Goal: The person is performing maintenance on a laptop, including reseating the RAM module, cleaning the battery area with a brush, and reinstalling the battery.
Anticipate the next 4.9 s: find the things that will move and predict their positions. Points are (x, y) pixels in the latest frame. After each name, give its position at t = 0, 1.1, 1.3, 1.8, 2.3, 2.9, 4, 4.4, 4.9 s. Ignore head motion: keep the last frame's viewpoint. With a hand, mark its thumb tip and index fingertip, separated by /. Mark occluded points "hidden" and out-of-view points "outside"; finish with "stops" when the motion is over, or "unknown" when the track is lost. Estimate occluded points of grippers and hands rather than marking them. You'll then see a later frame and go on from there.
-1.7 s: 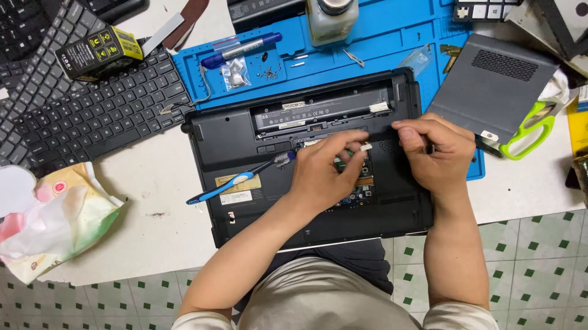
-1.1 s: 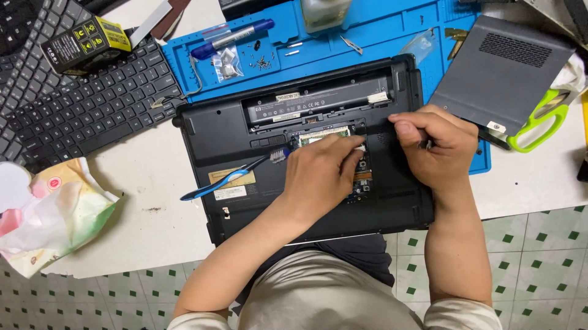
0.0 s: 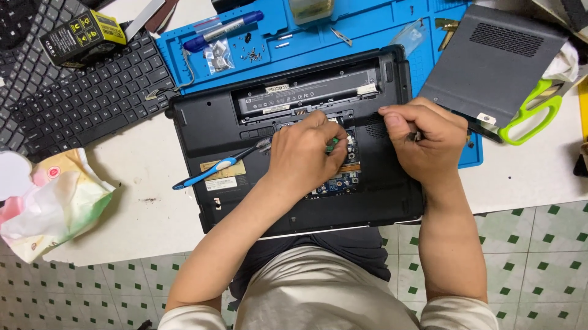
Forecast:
silver curved tweezers: (415, 137) (417, 135) (416, 135) (415, 134) (403, 144) (380, 155) (394, 155) (383, 162) (377, 155)
left hand: (338, 142)/(340, 140) (341, 140)/(339, 141) (341, 140)/(337, 141) (337, 137)/(339, 139) (310, 164)/(314, 160) (312, 175)/(318, 167) (310, 181)/(321, 175) stops
right hand: (390, 105)/(380, 111) (389, 107)/(380, 111) (389, 108)/(380, 112) (390, 107)/(380, 111) (387, 138)/(378, 126) (366, 158)/(354, 136) (380, 164)/(384, 135) (384, 170)/(384, 142) (384, 166)/(382, 153)

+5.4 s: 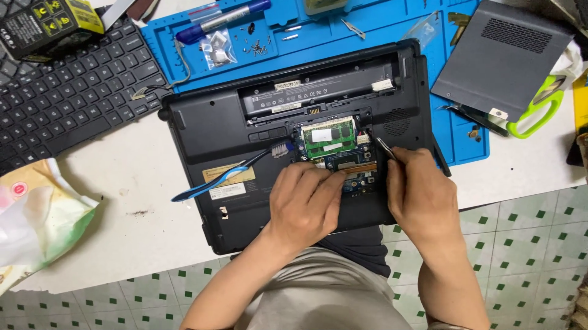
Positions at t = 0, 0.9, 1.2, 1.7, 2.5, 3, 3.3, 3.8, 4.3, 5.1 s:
silver curved tweezers: (386, 149) (376, 151) (377, 151) (375, 151) (378, 153) (381, 152) (387, 149) (382, 151) (392, 145) (396, 144)
left hand: (334, 185)/(346, 177) (332, 182)/(345, 175) (332, 183)/(345, 175) (334, 183)/(345, 177) (336, 183)/(345, 175) (335, 182)/(344, 175) (337, 179)/(342, 174) (336, 179)/(342, 174) (339, 150)/(344, 139) (358, 140)/(350, 141)
right hand: (393, 162)/(396, 152) (383, 168)/(388, 172) (384, 168)/(385, 173) (382, 168)/(384, 172) (384, 169)/(386, 173) (388, 170)/(390, 171) (398, 163)/(404, 159) (393, 166)/(405, 173) (399, 158)/(404, 158) (403, 154)/(403, 153)

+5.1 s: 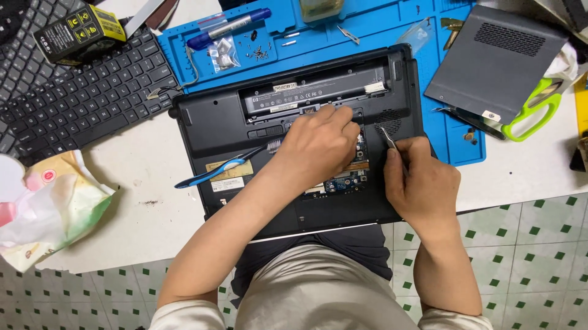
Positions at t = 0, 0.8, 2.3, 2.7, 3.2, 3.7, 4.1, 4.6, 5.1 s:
silver curved tweezers: (390, 142) (389, 140) (390, 141) (390, 140) (391, 142) (390, 141) (388, 139) (388, 139) (438, 123)
left hand: (351, 137)/(343, 138) (351, 136)/(346, 135) (352, 136)/(346, 133) (349, 141)/(346, 138) (350, 137)/(347, 138) (350, 137)/(349, 136) (350, 137)/(347, 135) (343, 137)/(348, 133) (326, 177)/(325, 159)
right hand: (397, 151)/(397, 151) (396, 151)/(398, 151) (395, 150)/(398, 150) (395, 150)/(397, 151) (397, 149)/(398, 151) (396, 150)/(397, 150) (395, 149)/(398, 149) (395, 149)/(398, 149) (440, 132)/(448, 128)

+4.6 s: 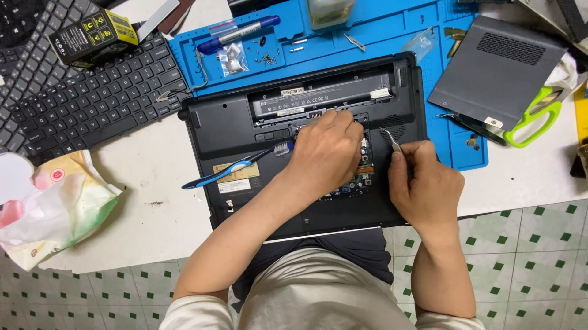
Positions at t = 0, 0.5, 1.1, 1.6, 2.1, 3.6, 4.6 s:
blue and black toothbrush: (237, 166) (237, 166) (237, 166) (237, 166) (237, 166) (242, 164) (261, 164)
silver curved tweezers: (394, 144) (443, 129) (432, 124) (425, 130) (425, 130) (433, 131) (471, 127)
left hand: (350, 141)/(354, 137) (334, 179)/(333, 162) (249, 190)/(249, 186) (249, 190)/(244, 186) (251, 190)/(244, 185) (253, 159)/(250, 159) (266, 162)/(267, 153)
right hand: (400, 154)/(403, 154) (444, 137)/(452, 134) (441, 125)/(438, 125) (369, 141)/(358, 122) (370, 144)/(353, 128) (437, 142)/(448, 135) (470, 139)/(475, 140)

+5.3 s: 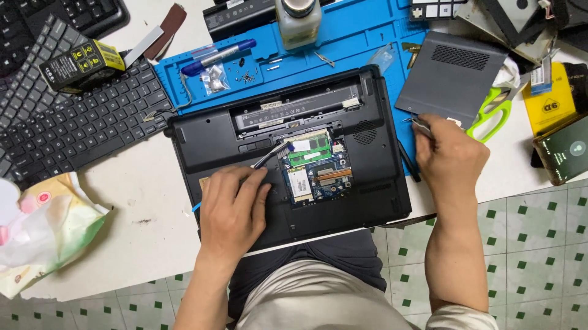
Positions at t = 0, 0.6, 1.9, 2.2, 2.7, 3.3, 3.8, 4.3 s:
silver curved tweezers: (423, 126) (439, 205) (358, 141) (356, 140) (354, 142) stops
black straight tweezers: (418, 122) (422, 193) (310, 143) (310, 143) (308, 146) (302, 147) stops
left hand: (264, 182)/(262, 170) (395, 219)/(409, 176) (298, 166)/(296, 173) stops
right hand: (419, 124)/(421, 118) (442, 187)/(441, 186) (368, 150)/(387, 159) (363, 148)/(386, 161) (361, 148)/(383, 164) (368, 150)/(387, 164) (367, 149)/(384, 157) (369, 150)/(382, 161)

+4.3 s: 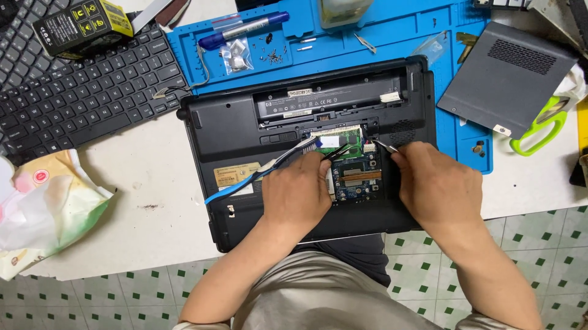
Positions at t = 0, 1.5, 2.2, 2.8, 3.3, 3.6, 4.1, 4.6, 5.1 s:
silver curved tweezers: (389, 148) (381, 151) (399, 136) (414, 154) (409, 190) (406, 193) (409, 195) (410, 195) (405, 180)
black straight tweezers: (335, 152) (337, 156) (330, 157) (322, 169) hidden hidden hidden (303, 182) hidden
left hand: (321, 165)/(316, 170) (327, 168)/(323, 166) (316, 169)/(315, 166) (302, 173)/(312, 164) (360, 156)/(370, 152) (354, 154)/(365, 151) (346, 133)/(365, 139) (351, 127)/(370, 140) (371, 149)/(374, 134)
right hand: (400, 153)/(413, 166) (377, 155)/(376, 143) (395, 143)/(394, 145) (410, 157)/(410, 146) (413, 189)/(410, 181) (412, 186)/(409, 180) (413, 186)/(411, 181) (414, 185)/(412, 180) (404, 180)/(407, 174)

